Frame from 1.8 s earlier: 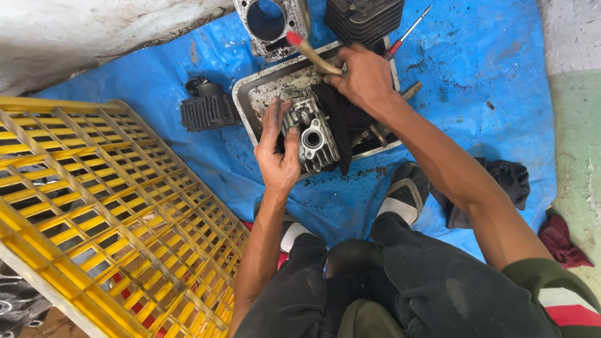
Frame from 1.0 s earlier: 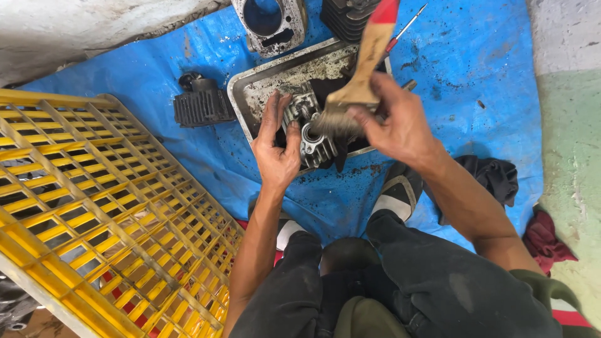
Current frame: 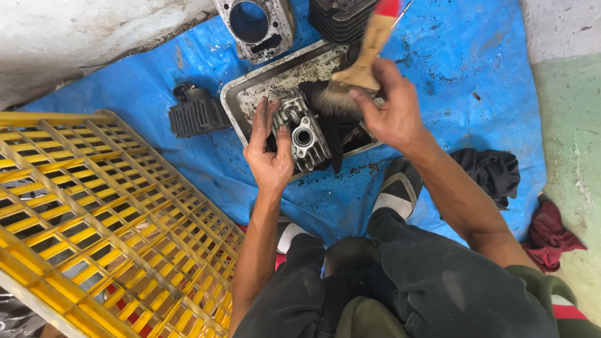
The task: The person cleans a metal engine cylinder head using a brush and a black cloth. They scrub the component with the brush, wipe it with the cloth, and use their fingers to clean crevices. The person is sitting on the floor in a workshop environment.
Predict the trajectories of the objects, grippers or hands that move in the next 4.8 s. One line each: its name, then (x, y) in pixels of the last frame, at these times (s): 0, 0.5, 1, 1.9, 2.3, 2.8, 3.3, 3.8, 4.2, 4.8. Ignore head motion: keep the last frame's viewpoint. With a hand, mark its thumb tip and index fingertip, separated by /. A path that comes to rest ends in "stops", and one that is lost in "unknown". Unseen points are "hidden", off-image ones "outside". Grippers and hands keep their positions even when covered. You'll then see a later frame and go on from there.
wooden paintbrush with red tip: (362, 68) (366, 64) (330, 56) (259, 85) (285, 100) (348, 91) (368, 90) (333, 35) (308, 35) (309, 47)
black cloth: (331, 124) (331, 124) (331, 124) (331, 124) (331, 124) (331, 124) (331, 124) (331, 124) (331, 124) (315, 99)
silver finned cylinder head: (300, 131) (300, 132) (301, 133) (301, 142) (296, 145) (295, 131) (298, 136) (298, 135) (297, 133) (295, 131)
left hand: (282, 128)/(261, 98) (280, 130)/(260, 101) (280, 127)/(262, 101) (269, 135)/(233, 105) (274, 136)/(236, 99) (269, 125)/(237, 101) (268, 126)/(236, 102) (285, 128)/(243, 100) (283, 128)/(240, 99) (272, 122)/(240, 101)
right hand: (351, 101)/(359, 73) (350, 101)/(354, 73) (333, 93)/(335, 50) (283, 110)/(271, 66) (303, 137)/(291, 98) (340, 113)/(347, 71) (359, 106)/(369, 78) (332, 48)/(331, 30) (319, 50)/(317, 24) (347, 147)/(352, 138)

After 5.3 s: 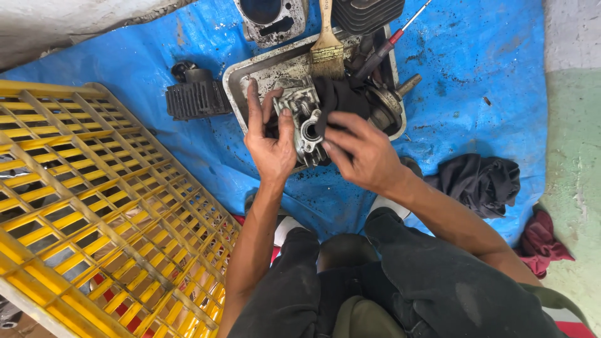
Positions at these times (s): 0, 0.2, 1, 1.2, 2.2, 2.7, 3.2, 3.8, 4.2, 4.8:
black cloth: (342, 101) (340, 100) (348, 101) (345, 108) (339, 113) (343, 115) (351, 116) (361, 113) (363, 118) (369, 105)
right hand: (325, 148)/(325, 134) (326, 153)/(321, 127) (307, 152)/(307, 123) (311, 164)/(308, 140) (309, 153)/(307, 121) (324, 166)/(307, 143) (325, 160)/(321, 132) (331, 152)/(334, 142) (348, 173)/(338, 158) (324, 168)/(327, 123)

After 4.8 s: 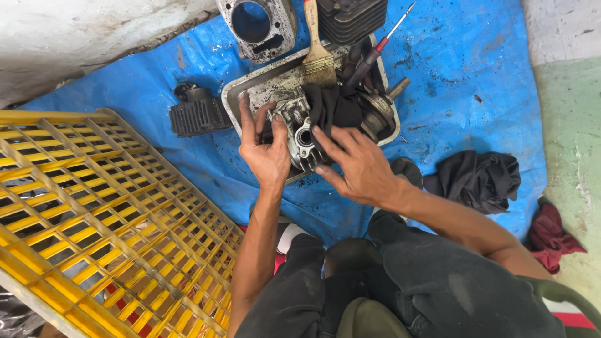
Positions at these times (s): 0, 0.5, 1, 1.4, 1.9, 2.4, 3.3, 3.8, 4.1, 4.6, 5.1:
black cloth: (333, 109) (334, 106) (333, 104) (331, 104) (331, 99) (334, 104) (325, 101) (320, 98) (333, 111) stops
right hand: (317, 172)/(316, 129) (314, 169)/(319, 123) (311, 170)/(318, 120) (311, 171)/(320, 123) (307, 162)/(318, 116) (310, 171)/(321, 127) (323, 150)/(314, 116) (317, 135)/(302, 119) (324, 170)/(318, 139) (305, 176)/(304, 128) (298, 175)/(303, 122)

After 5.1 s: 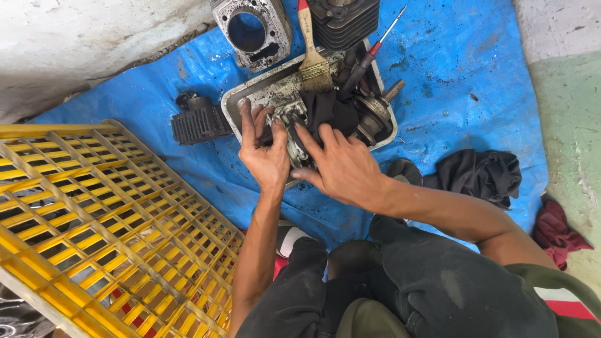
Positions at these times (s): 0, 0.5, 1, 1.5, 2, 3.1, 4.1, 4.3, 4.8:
black cloth: (330, 111) (331, 113) (329, 109) (329, 110) (331, 115) (337, 110) (331, 101) stops
right hand: (296, 176)/(299, 124) (327, 165)/(327, 131) (307, 174)/(311, 125) (320, 172)/(306, 143) (332, 178)/(324, 159) (353, 148)/(348, 133) (319, 141)/(313, 131) (321, 139)/(311, 129) (317, 129)/(318, 122)

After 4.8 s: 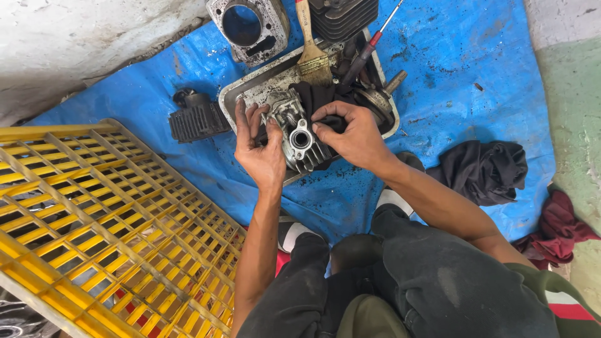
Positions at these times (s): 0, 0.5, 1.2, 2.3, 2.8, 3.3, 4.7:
black cloth: (324, 100) (317, 105) (318, 106) (326, 106) (342, 100) (339, 109) (330, 85)
right hand: (315, 128)/(316, 121) (313, 132)/(316, 125) (311, 132)/(317, 124) (313, 139)/(308, 128) (319, 148)/(308, 133) (345, 150)/(338, 142) (363, 45)/(363, 39)

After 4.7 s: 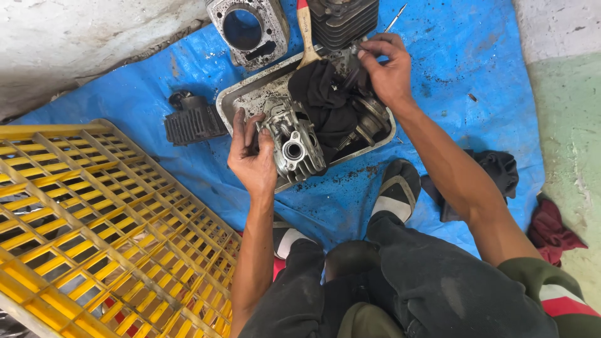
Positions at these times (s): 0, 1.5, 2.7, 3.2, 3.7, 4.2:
silver finned cylinder head: (292, 142) (295, 144) (294, 143) (305, 139) (308, 138) (310, 138)
small gray sandpaper piece: (358, 49) (349, 80) (315, 131) (324, 130) stops
left hand: (266, 132)/(240, 109) (266, 134)/(242, 111) (273, 132)/(243, 109) (304, 131)/(256, 107) (312, 132)/(260, 106) (315, 133)/(263, 105)
right hand: (361, 53)/(361, 47) (356, 82)/(349, 77) (320, 138)/(313, 129) (331, 136)/(326, 130) stops

